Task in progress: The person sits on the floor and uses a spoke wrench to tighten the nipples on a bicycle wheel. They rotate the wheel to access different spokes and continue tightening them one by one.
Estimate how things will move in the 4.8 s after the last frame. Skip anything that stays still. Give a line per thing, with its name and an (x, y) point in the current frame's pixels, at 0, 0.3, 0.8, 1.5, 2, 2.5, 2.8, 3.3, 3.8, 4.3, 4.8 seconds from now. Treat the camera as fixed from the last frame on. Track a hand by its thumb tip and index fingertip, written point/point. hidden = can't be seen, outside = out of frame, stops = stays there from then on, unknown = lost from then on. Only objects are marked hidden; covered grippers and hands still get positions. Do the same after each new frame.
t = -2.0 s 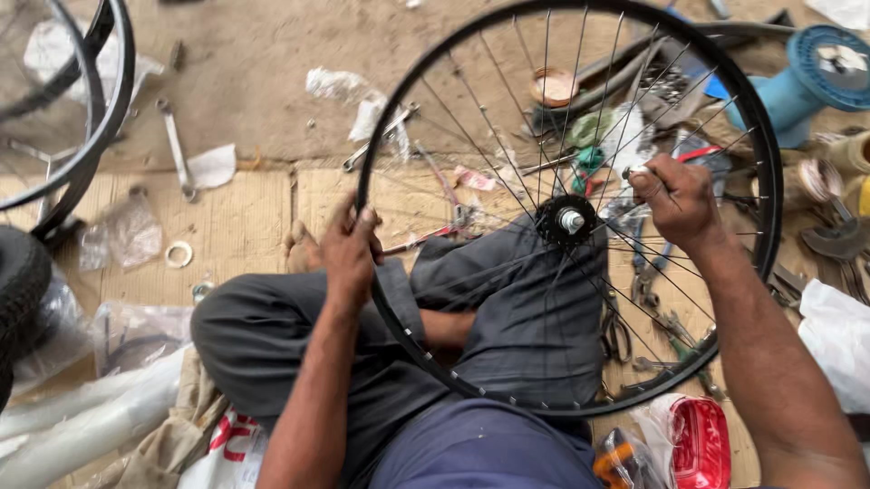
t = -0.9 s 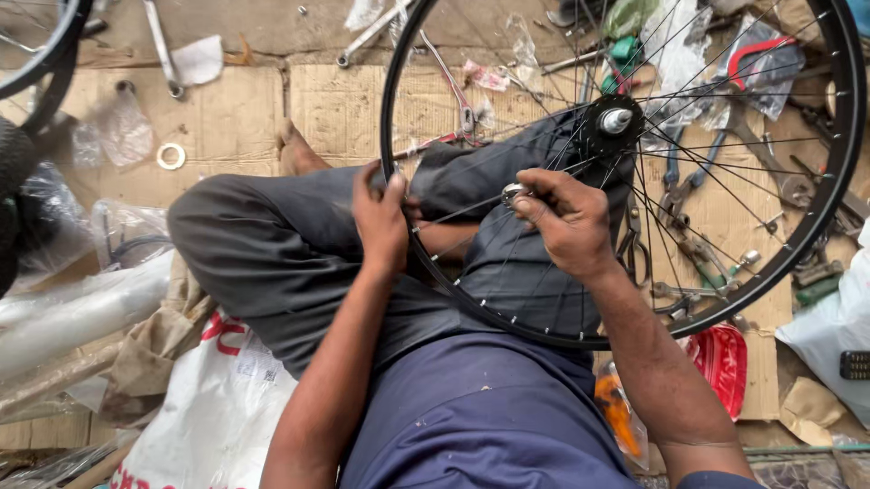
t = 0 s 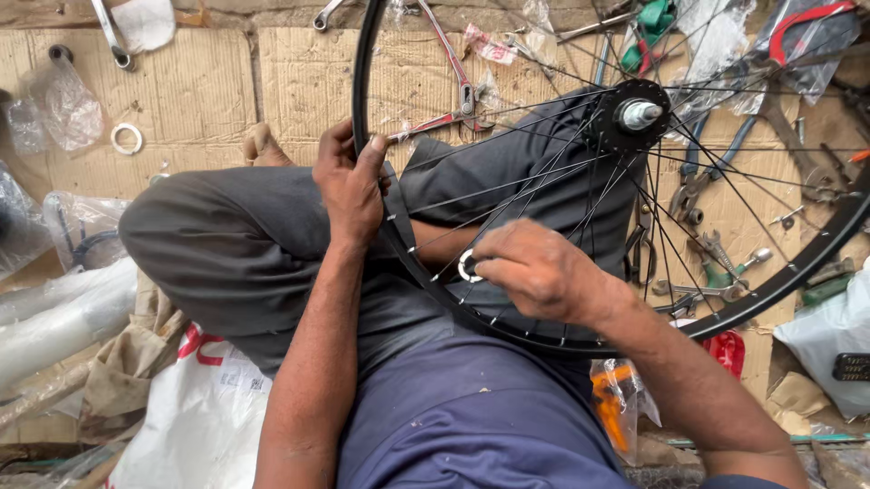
round silver spoke wrench: (472, 265) (474, 233) (473, 246) (433, 270) (438, 271) (434, 273) (441, 269) (443, 275) (441, 254) (437, 273) (441, 271)
left hand: (379, 135)/(366, 120) (387, 107)/(369, 78) (387, 137)/(361, 93) (391, 128)/(363, 84) (385, 131)/(359, 82) (384, 133)/(357, 88) (383, 136)/(355, 88) (384, 135)/(353, 87) (386, 132)/(360, 87) stops
right hand: (493, 269)/(484, 265) (498, 239)/(487, 231) (488, 246)/(480, 241) (443, 284)/(435, 277) (456, 296)/(453, 283) (448, 295)/(446, 288) (462, 273)/(450, 262) (461, 288)/(438, 266) (464, 260)/(441, 255) (450, 297)/(444, 283) (462, 289)/(437, 267)

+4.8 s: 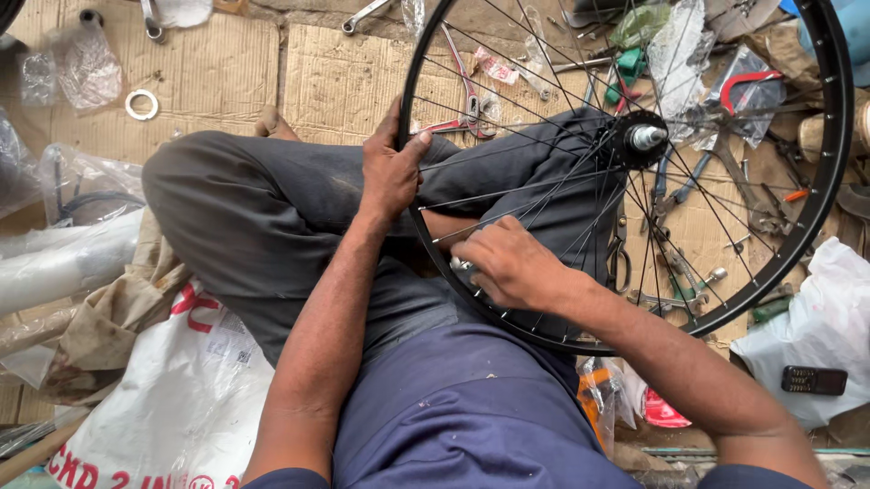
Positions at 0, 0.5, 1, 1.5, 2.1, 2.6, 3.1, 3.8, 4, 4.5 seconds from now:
round silver spoke wrench: (461, 262) (463, 265) (463, 266) (460, 269) (447, 247) (460, 262) (459, 265) (458, 270) (461, 268) (444, 245)
right hand: (479, 281)/(458, 258) (479, 281)/(458, 254) (480, 270)/(458, 253) (477, 268)/(465, 259) (458, 251)/(452, 238) (475, 261)/(474, 253) (473, 264)/(466, 255) (471, 267)/(463, 259) (477, 289)/(470, 273) (457, 255)/(449, 246)

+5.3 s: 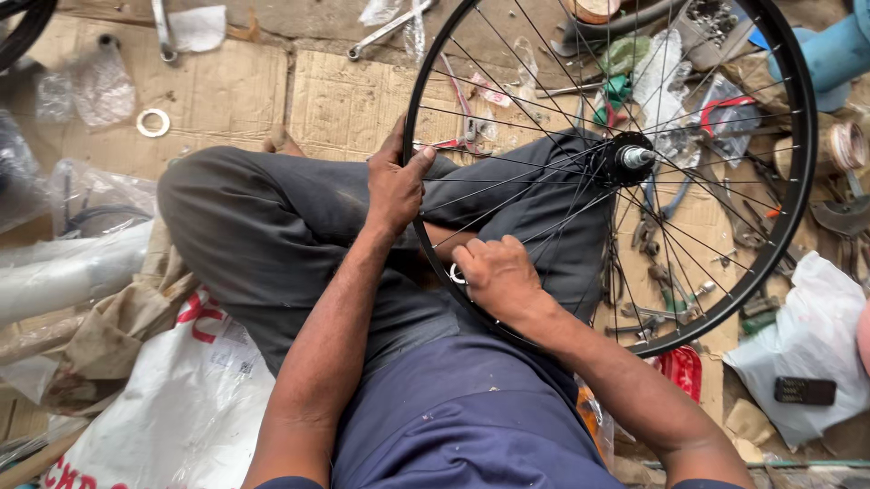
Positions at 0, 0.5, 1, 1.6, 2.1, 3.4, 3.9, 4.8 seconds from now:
right hand: (472, 265)/(466, 263) (480, 296)/(470, 280) (476, 263)/(467, 259) (471, 287)/(454, 258) (472, 266)/(471, 267) (469, 289)/(472, 275) (473, 273)/(455, 255) (475, 280)/(467, 264)

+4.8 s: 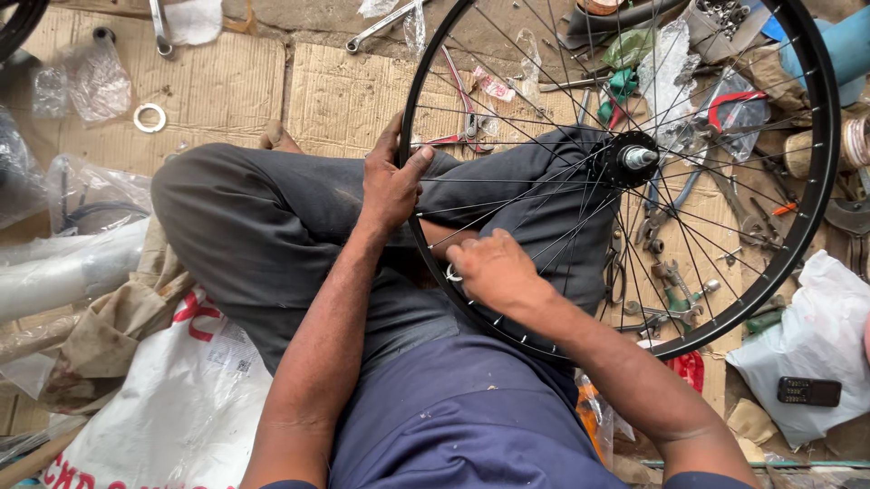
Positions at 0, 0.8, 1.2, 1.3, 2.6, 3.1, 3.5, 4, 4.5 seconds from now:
round silver spoke wrench: (455, 272) (458, 266) (463, 270) (462, 268) (462, 274) (463, 276) (462, 273) (460, 276) (464, 241)
right hand: (472, 279)/(464, 263) (470, 288)/(457, 275) (475, 281)/(461, 259) (476, 290)/(479, 272) (478, 286)/(458, 261) (479, 282)/(464, 265) (479, 272)/(462, 261) (473, 269)/(462, 265) (477, 250)/(467, 237)

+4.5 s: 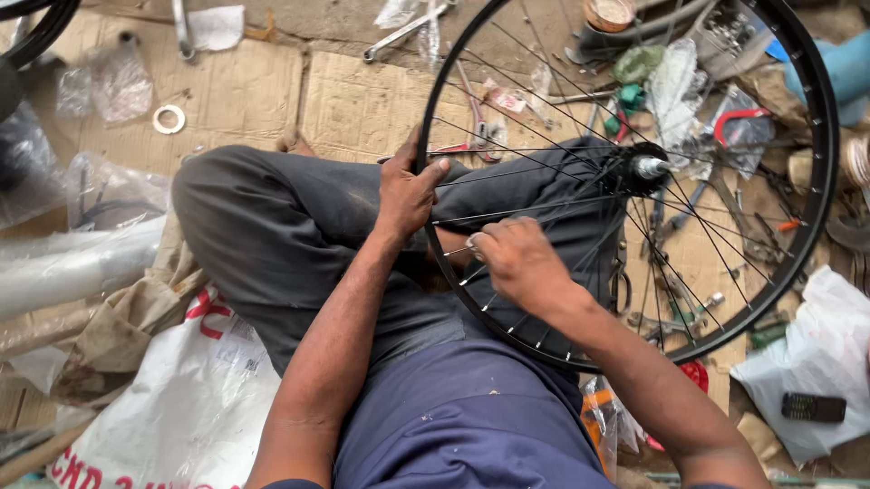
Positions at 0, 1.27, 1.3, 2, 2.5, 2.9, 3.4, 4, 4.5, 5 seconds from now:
black spoked bicycle wheel: (640, 168) (633, 162) (632, 164) (631, 161) (630, 147) (633, 157) stops
round silver spoke wrench: (472, 244) (469, 280) (470, 281) (464, 280) (487, 251) (469, 273) (472, 272) (473, 274) (471, 275) (465, 273)
left hand: (445, 163)/(427, 120) (435, 150)/(415, 106) (436, 150)/(416, 105) (431, 151)/(415, 110) (435, 144)/(413, 106) (437, 145)/(420, 102) (441, 140)/(420, 105) (444, 140)/(425, 104) (440, 143)/(422, 103) (436, 145)/(420, 108)
right hand: (484, 253)/(475, 241) (481, 291)/(478, 273) (480, 285)/(476, 268) (476, 277)/(473, 271) (500, 266)/(493, 255) (483, 284)/(473, 269) (485, 263)/(473, 253) (486, 291)/(474, 264) (480, 294)/(461, 262) (478, 264)/(473, 261)

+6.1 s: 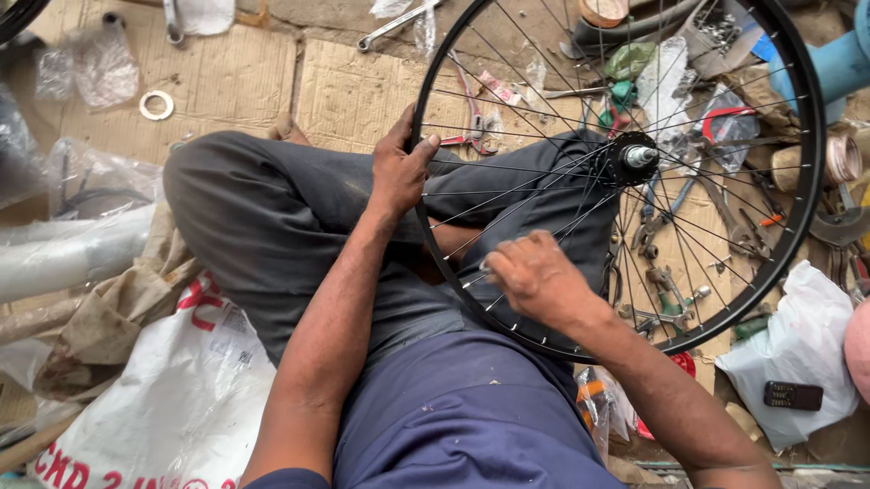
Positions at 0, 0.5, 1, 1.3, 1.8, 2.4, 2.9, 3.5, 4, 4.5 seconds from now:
round silver spoke wrench: (487, 266) (477, 276) (458, 258) (465, 271) (460, 269) (457, 269) (458, 267) (465, 269) stops
right hand: (492, 277)/(494, 267) (479, 288)/(482, 270) (471, 261)/(462, 252) (475, 282)/(462, 256) (467, 279)/(460, 260) (474, 288)/(465, 273) (475, 287)/(469, 271) (474, 295)/(475, 281) (474, 293)/(475, 279) (473, 282)/(471, 268)

